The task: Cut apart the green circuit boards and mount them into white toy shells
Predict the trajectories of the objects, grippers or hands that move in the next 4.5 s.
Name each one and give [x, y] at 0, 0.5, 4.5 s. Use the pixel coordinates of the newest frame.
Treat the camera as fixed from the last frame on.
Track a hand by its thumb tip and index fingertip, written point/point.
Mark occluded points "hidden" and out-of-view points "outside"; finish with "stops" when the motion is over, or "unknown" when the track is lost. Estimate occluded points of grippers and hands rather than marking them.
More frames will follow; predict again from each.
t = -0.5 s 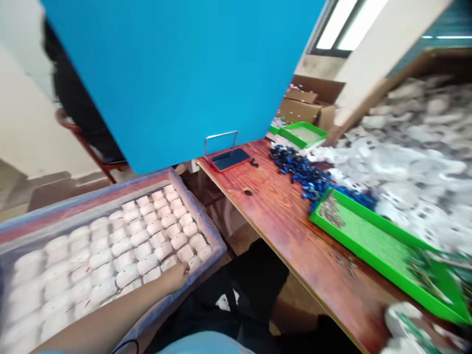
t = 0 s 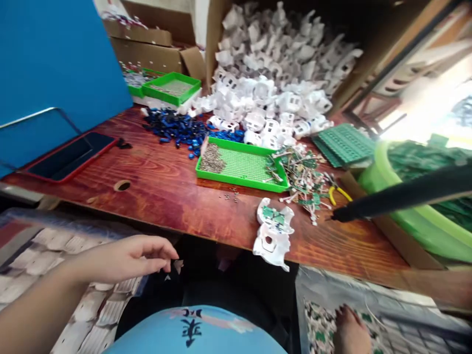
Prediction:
left hand: [166, 258]/[175, 259] [212, 193]/[217, 190] [246, 239]/[244, 201]

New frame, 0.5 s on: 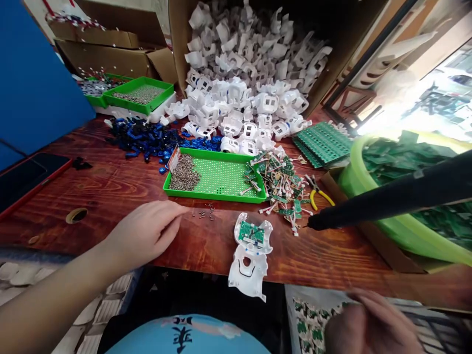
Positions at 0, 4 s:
left hand: [176, 218]/[184, 211] [218, 266]/[214, 221]
right hand: [323, 293]/[327, 278] [271, 261]/[264, 257]

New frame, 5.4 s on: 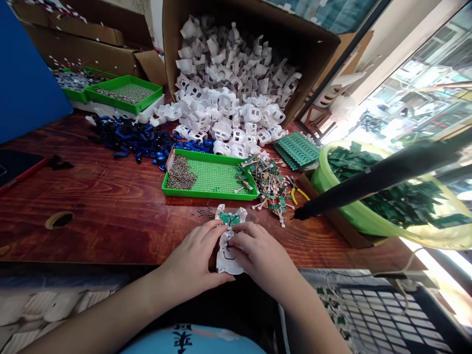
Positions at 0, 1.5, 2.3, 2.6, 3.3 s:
small green circuit board with wires: hidden [280, 201] [274, 251] [259, 299] [248, 300]
left hand: [230, 274]/[228, 227] [219, 261]/[215, 217] [203, 272]/[218, 251] [230, 297]/[251, 279] [224, 296]/[249, 287]
right hand: [235, 246]/[230, 245] [274, 217]/[275, 201] [279, 262]/[296, 245] [269, 308]/[300, 309] [258, 310]/[271, 300]

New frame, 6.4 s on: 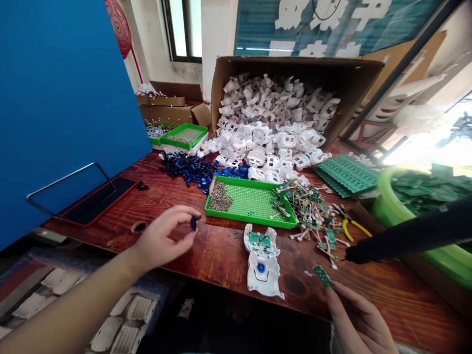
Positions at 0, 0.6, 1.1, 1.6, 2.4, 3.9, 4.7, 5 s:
small green circuit board with wires: [323, 276] [305, 340] [285, 339] [287, 335] [282, 340] [273, 330] [270, 328] [272, 323]
dark blue plastic piece: [194, 222] [265, 335] [262, 338] [265, 333] [264, 340] [266, 338] [263, 337] [265, 332]
left hand: [190, 230]/[194, 224] [254, 341]/[272, 334] [260, 344]/[271, 338] [262, 338]/[273, 332] outside/[273, 345] [260, 346]/[272, 307] [257, 344]/[270, 305] [258, 340]/[271, 293]
right hand: [325, 294]/[332, 285] outside outside/[306, 351] outside/[308, 348] outside/[306, 349] outside/[288, 336] [287, 350]/[284, 334] [288, 344]/[283, 329]

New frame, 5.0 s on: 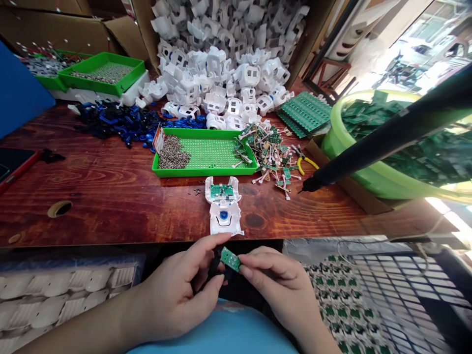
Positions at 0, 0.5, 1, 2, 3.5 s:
small green circuit board with wires: [230, 260] [227, 258] [223, 253] [223, 250] [226, 249]
dark blue plastic piece: [223, 268] [221, 266] [219, 260] [217, 254] [219, 251]
left hand: [217, 276]/[229, 236] [214, 275]/[227, 230] [210, 261]/[221, 220] [216, 254]/[226, 227] [220, 252]/[228, 224]
right hand: [244, 270]/[239, 262] [244, 271]/[234, 265] [243, 272]/[227, 265] [241, 271]/[228, 262] [232, 269]/[232, 241]

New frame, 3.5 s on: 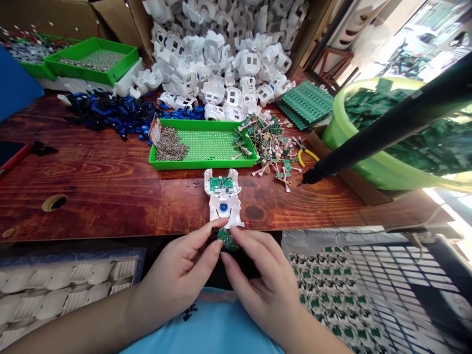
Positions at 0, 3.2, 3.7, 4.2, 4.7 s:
small green circuit board with wires: [226, 240] [235, 245] [215, 236] [254, 165] [231, 188]
dark blue plastic piece: [219, 242] hidden [215, 247] [252, 174] [231, 196]
left hand: [220, 243]/[227, 216] [221, 241]/[229, 214] [207, 242]/[214, 211] [190, 219]/[195, 208] [219, 221]/[223, 199]
right hand: [232, 260]/[232, 231] [258, 307]/[294, 253] [224, 269]/[232, 231] [251, 189]/[261, 167] [236, 206]/[237, 188]

